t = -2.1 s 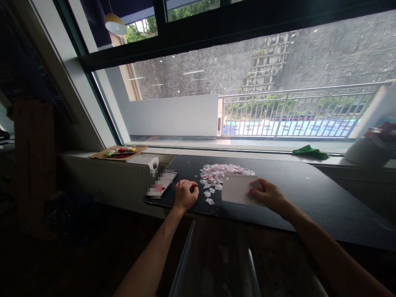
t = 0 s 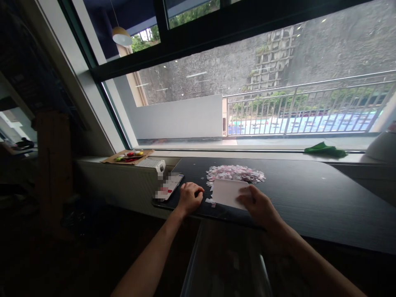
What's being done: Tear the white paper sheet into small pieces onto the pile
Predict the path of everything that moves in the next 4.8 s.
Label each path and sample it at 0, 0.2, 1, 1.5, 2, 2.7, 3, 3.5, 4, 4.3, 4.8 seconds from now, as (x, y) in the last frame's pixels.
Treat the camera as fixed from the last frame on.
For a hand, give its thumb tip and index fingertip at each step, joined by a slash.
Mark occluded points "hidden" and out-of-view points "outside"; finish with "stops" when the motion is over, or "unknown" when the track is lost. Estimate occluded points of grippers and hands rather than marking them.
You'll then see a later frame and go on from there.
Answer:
white plastic scraper card: (230, 194) (245, 192) (249, 194) (262, 191) (280, 194) (309, 219) (248, 193) (257, 199) (284, 207) (271, 202) (307, 200)
right hand: (242, 198)/(243, 195) (256, 197)/(255, 193) (263, 197)/(261, 192) (278, 192)/(276, 189) (295, 198)/(296, 193) (322, 219)/(313, 211) (259, 196)/(261, 192) (268, 203)/(262, 199) (295, 210)/(289, 204) (286, 206)/(279, 200) (322, 205)/(321, 201)

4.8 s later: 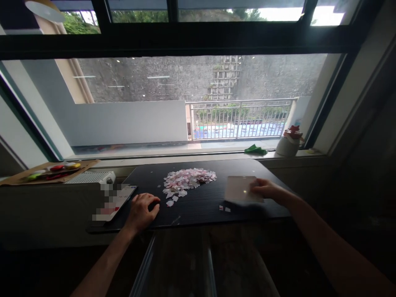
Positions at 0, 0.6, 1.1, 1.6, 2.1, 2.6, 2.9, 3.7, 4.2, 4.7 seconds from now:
white plastic scraper card: (242, 190) (239, 200) (239, 199) (187, 192) (200, 191) (204, 188) (212, 187) (212, 185) (210, 191) (206, 194)
right hand: (250, 192)/(250, 189) (244, 202)/(245, 198) (249, 201)/(247, 197) (197, 194)/(198, 193) (209, 191)/(209, 190) (212, 190)/(213, 190) (220, 188)/(220, 188) (221, 188)/(220, 187) (219, 189)/(218, 189) (215, 192)/(215, 191)

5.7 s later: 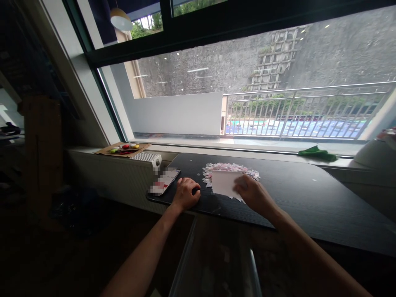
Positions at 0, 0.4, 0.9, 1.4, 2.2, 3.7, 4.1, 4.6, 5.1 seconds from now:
white plastic scraper card: (227, 184) (229, 184) (230, 191) (226, 196) (261, 186) (253, 194) (257, 202) (288, 219) (297, 216)
right hand: (236, 187)/(235, 185) (238, 187)/(239, 186) (238, 192)/(238, 190) (234, 197)/(234, 195) (272, 191)/(273, 188) (263, 197)/(261, 192) (269, 203)/(265, 198) (300, 217)/(296, 213) (314, 220)/(311, 218)

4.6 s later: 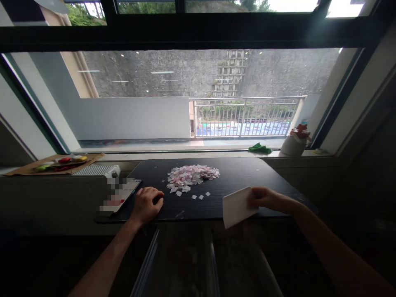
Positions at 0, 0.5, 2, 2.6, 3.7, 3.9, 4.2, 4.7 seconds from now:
white plastic scraper card: (239, 206) (245, 202) (225, 184) (245, 197) (239, 203) (238, 200) (227, 197) (234, 199)
right hand: (246, 203)/(245, 200) (255, 203)/(255, 201) (234, 185)/(235, 185) (255, 201)/(252, 198) (250, 205)/(247, 202) (249, 203)/(245, 198) (237, 199)/(234, 195) (244, 201)/(242, 197)

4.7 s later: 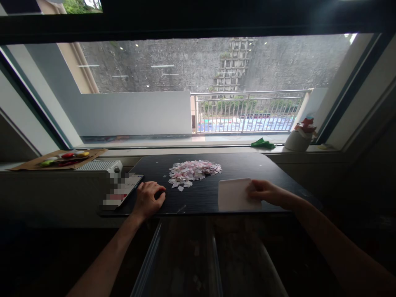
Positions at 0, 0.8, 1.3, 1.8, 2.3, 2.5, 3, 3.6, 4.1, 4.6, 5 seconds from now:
white plastic scraper card: (237, 195) (209, 177) (209, 182) (214, 179) (215, 177) (216, 177) (217, 176) (212, 179) stops
left hand: (165, 193)/(166, 192) (165, 194)/(168, 193) (165, 193)/(167, 193) (170, 189)/(172, 190) (196, 188)/(195, 189) (193, 186)/(192, 189) (188, 184)/(190, 186) (177, 188)/(182, 188) (168, 190)/(171, 185) stops
right hand: (248, 197)/(246, 193) (217, 181)/(217, 179) (218, 184)/(217, 183) (223, 182)/(220, 179) (225, 181)/(223, 178) (226, 181)/(223, 178) (226, 180)/(223, 178) (222, 182)/(219, 181) stops

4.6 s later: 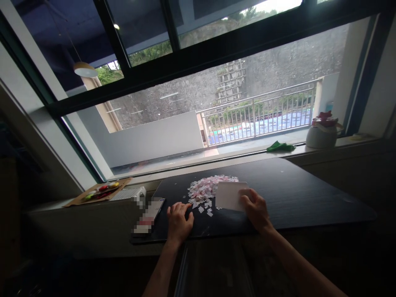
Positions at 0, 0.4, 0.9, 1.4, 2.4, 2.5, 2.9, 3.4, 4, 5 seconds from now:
white plastic scraper card: (231, 196) (230, 198) (231, 195) (232, 196) (258, 193) (260, 197) (269, 207) (251, 197) (274, 208) (235, 192)
right hand: (242, 197)/(238, 196) (240, 198)/(238, 199) (243, 196)/(239, 196) (246, 196)/(242, 196) (270, 193)/(267, 193) (272, 196)/(270, 196) (279, 206)/(279, 207) (262, 197)/(262, 197) (285, 206)/(287, 209) (241, 191)/(242, 193)

